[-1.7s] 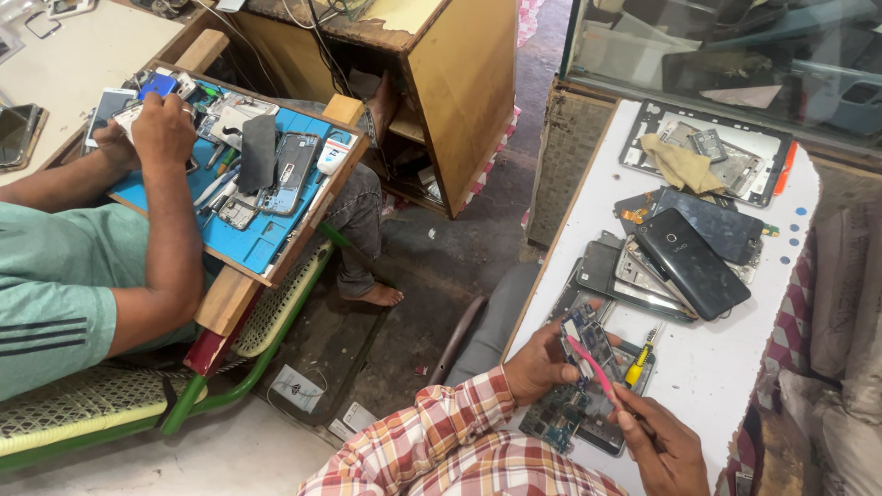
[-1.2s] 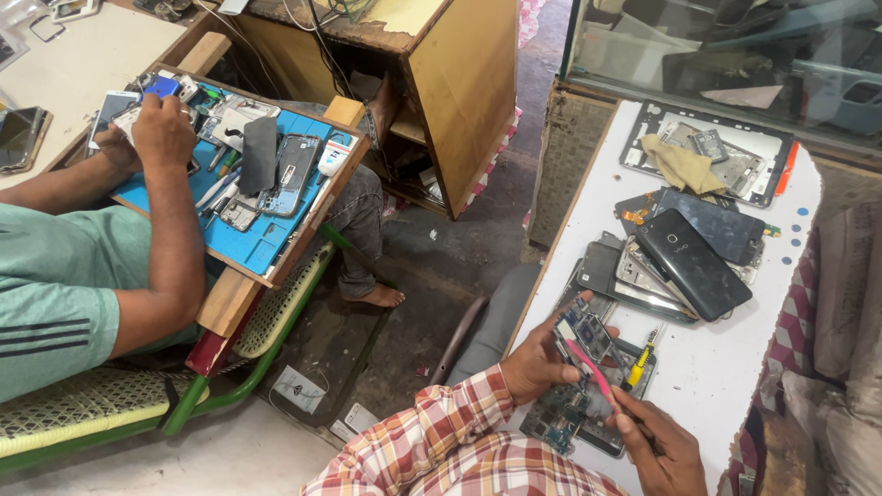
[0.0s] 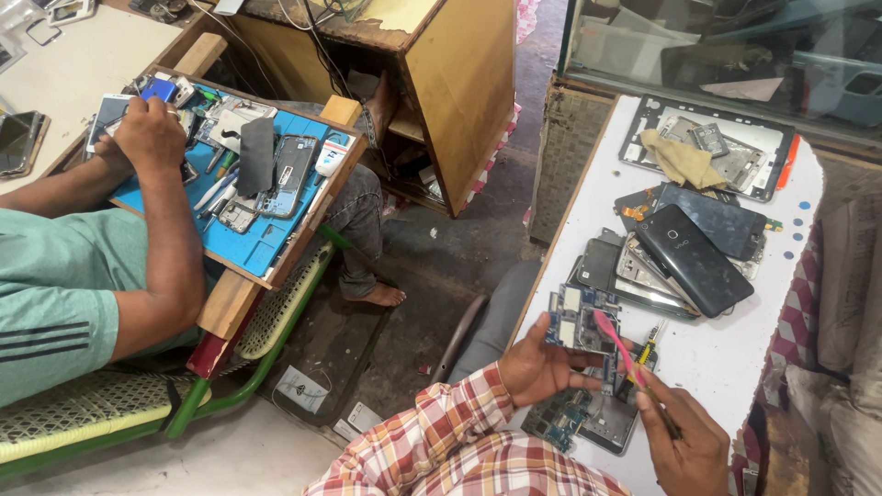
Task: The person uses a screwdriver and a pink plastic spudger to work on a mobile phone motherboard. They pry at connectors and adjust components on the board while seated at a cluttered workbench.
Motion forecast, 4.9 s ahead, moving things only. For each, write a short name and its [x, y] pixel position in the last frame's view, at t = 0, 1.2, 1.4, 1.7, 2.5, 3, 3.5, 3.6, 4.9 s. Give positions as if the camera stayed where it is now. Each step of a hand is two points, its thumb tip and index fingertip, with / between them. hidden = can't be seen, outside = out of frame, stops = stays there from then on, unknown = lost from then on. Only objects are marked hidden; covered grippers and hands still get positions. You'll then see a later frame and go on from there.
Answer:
pink toothbrush: [635, 372] [628, 352] [630, 351] [631, 352] [633, 356] [629, 358] [626, 357] [630, 347] [602, 378]
left hand: [544, 309]/[603, 316] [541, 296]/[605, 315] [544, 304]/[600, 318] [537, 305]/[598, 316] [556, 315]/[611, 330] [556, 311]/[612, 327] [549, 306]/[611, 329] [544, 303]/[602, 317] [562, 358]/[602, 292]
right hand: [643, 400]/[645, 367] [641, 384]/[639, 353] [642, 379]/[644, 348] [641, 382]/[645, 350] [640, 384]/[643, 352] [638, 383]/[639, 352] [635, 384]/[637, 350] [641, 375]/[646, 344] [617, 406]/[615, 375]

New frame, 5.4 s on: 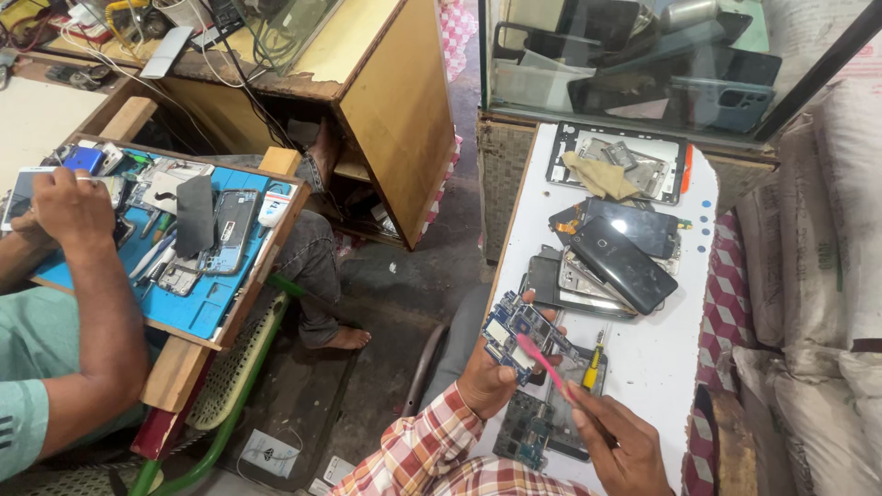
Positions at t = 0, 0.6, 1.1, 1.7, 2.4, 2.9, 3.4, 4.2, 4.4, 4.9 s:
blue phone motherboard: [520, 335] [535, 350] [530, 341] [542, 350] [552, 353] [534, 334] [540, 336] [534, 337] [520, 315] [565, 331]
pink toothbrush: [561, 387] [576, 384] [582, 378] [601, 366] [577, 377] [576, 393] [578, 391] [585, 382] [617, 371] [601, 327]
left hand: [515, 370]/[530, 295] [519, 380]/[548, 306] [523, 376]/[541, 300] [512, 365]/[561, 328] [516, 341]/[579, 351] [529, 358]/[543, 304] [544, 370]/[538, 299] [520, 358]/[538, 299] [483, 317]/[535, 294] [531, 326]/[561, 334]
right hand: [578, 413]/[573, 380] [587, 411]/[584, 377] [597, 411]/[594, 382] [613, 394]/[611, 362] [593, 400]/[584, 372] [590, 414]/[586, 387] [594, 414]/[589, 389] [600, 407]/[596, 378] [628, 396]/[630, 368] [598, 365]/[594, 354]

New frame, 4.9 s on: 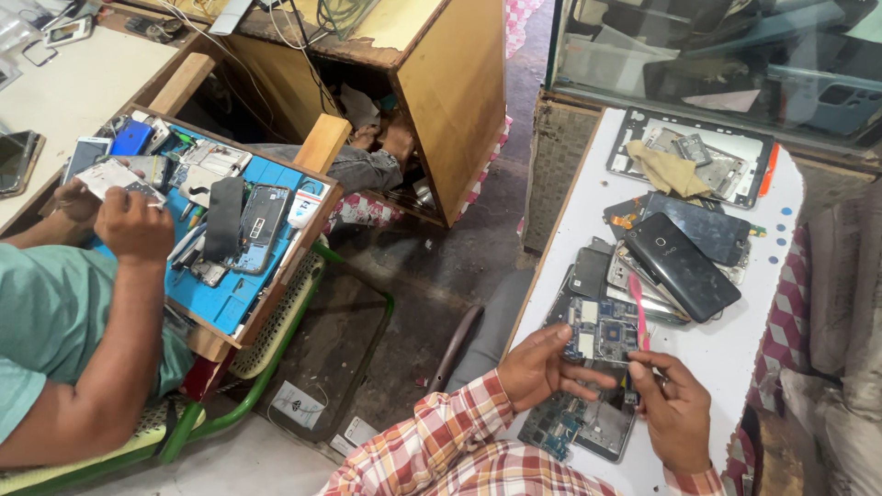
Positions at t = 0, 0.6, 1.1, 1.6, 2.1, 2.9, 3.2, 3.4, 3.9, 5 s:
left hand: [567, 324]/[598, 334] [569, 341]/[587, 334] [577, 347]/[570, 295] [584, 370]/[569, 296] [589, 373]/[571, 301] [578, 377]/[575, 302] [580, 372]/[572, 301] [577, 367]/[567, 302] [577, 371]/[572, 309] [572, 365]/[571, 307]
right hand: [635, 370]/[632, 358] [636, 375]/[640, 363] [635, 372]/[640, 360] [635, 374]/[640, 361] [644, 373]/[649, 362] [640, 408]/[644, 345] [628, 411]/[636, 347] [620, 399]/[629, 351] [640, 424]/[650, 334] [604, 426]/[639, 332]

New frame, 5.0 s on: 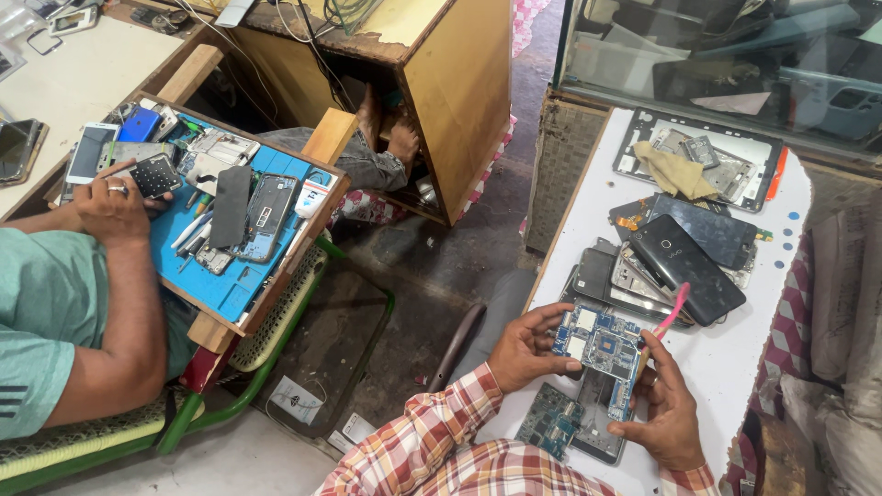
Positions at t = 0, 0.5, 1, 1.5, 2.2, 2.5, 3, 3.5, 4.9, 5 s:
blue phone motherboard: [599, 343] [596, 347] [554, 319] [565, 325] [565, 324] [558, 318] [558, 320] [571, 338] [538, 319] [517, 299]
pink toothbrush: [656, 336] [653, 343] [698, 353] [647, 367] [642, 358] [653, 359] stops
yellow and black screwdriver: [627, 379] [627, 379] [627, 379] [627, 379] [627, 379] [617, 380] [728, 325] [696, 348] [662, 375] [669, 375]
left hand: [575, 365]/[576, 307] [562, 349]/[568, 310] [526, 323]/[531, 299] [540, 323]/[544, 312] [540, 322]/[545, 311] [534, 320]/[550, 304] [533, 321]/[556, 303] [554, 339]/[575, 320] [509, 316]/[555, 284] [490, 302]/[530, 266]
right hand: [607, 427]/[644, 335] [593, 429]/[639, 340] [672, 384]/[670, 362] [659, 394]/[659, 349] [642, 381]/[615, 356] [641, 384]/[622, 361] [695, 336]/[690, 320] [672, 362]/[666, 345] [647, 363]/[645, 346] [654, 361]/[647, 346]

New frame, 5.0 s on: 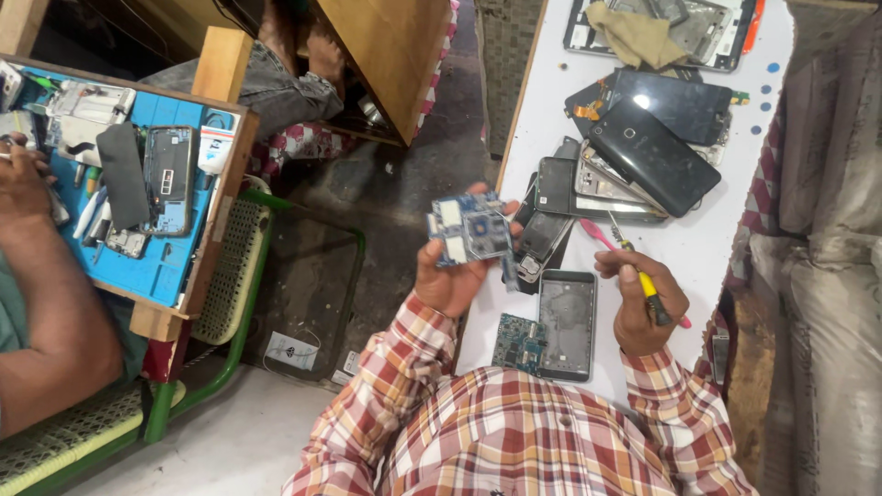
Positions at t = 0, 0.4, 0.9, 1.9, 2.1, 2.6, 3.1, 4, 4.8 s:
blue phone motherboard: [471, 229] [487, 233] [490, 233] [508, 232] [508, 230] [516, 236] [499, 232] [527, 230] [526, 233]
yellow and black screwdriver: [644, 280] [614, 276] [598, 216] [562, 283] [542, 260] [541, 275] [585, 255] stops
stack of silver and dark phone frames: [612, 179] [612, 179] [598, 162] [605, 155] stops
left hand: [439, 240]/[483, 188] [470, 242]/[484, 192] [476, 246]/[489, 192] [453, 214]/[524, 205] [459, 212]/[517, 197] [472, 223]/[523, 204] [450, 220]/[503, 193] [495, 232]/[493, 206] [494, 233]/[495, 218]
right hand: [627, 267]/[620, 252] [596, 266]/[592, 250] [583, 205]/[584, 196] [546, 279]/[543, 258] [527, 257]/[527, 236] [528, 273]/[525, 254] [561, 249]/[560, 231] [552, 242]/[568, 220] [557, 247]/[574, 218]

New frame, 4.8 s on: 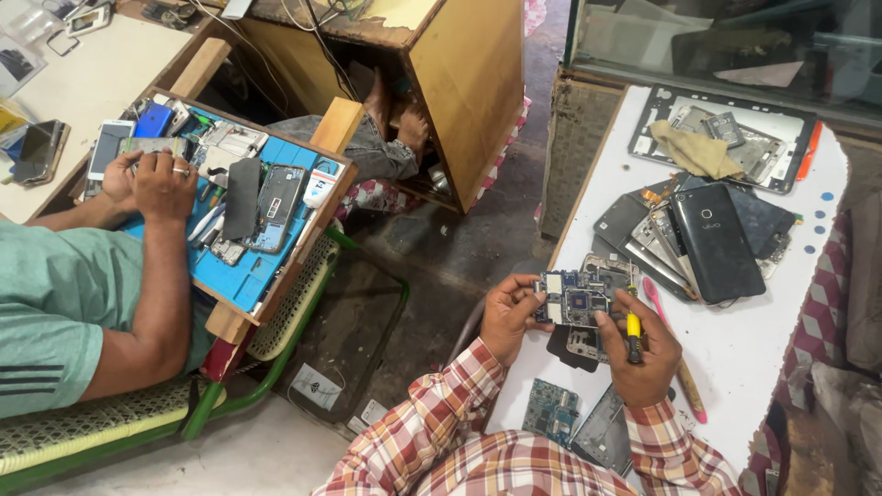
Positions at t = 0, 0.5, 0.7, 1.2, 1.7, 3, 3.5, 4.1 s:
blue phone motherboard: [572, 299] [575, 301] [569, 296] [561, 285] [564, 287] [573, 294] stops
left hand: [541, 294]/[544, 281] [540, 293]/[543, 281] [536, 293]/[540, 280] [529, 281]/[531, 269] [533, 283]/[534, 271] [540, 291]/[542, 279] [543, 285]/[550, 282] [542, 287]/[549, 282]
right hand: [601, 316]/[621, 292] [601, 317]/[619, 292] [602, 314]/[619, 291] [625, 321]/[628, 298] [618, 312]/[620, 298] stops

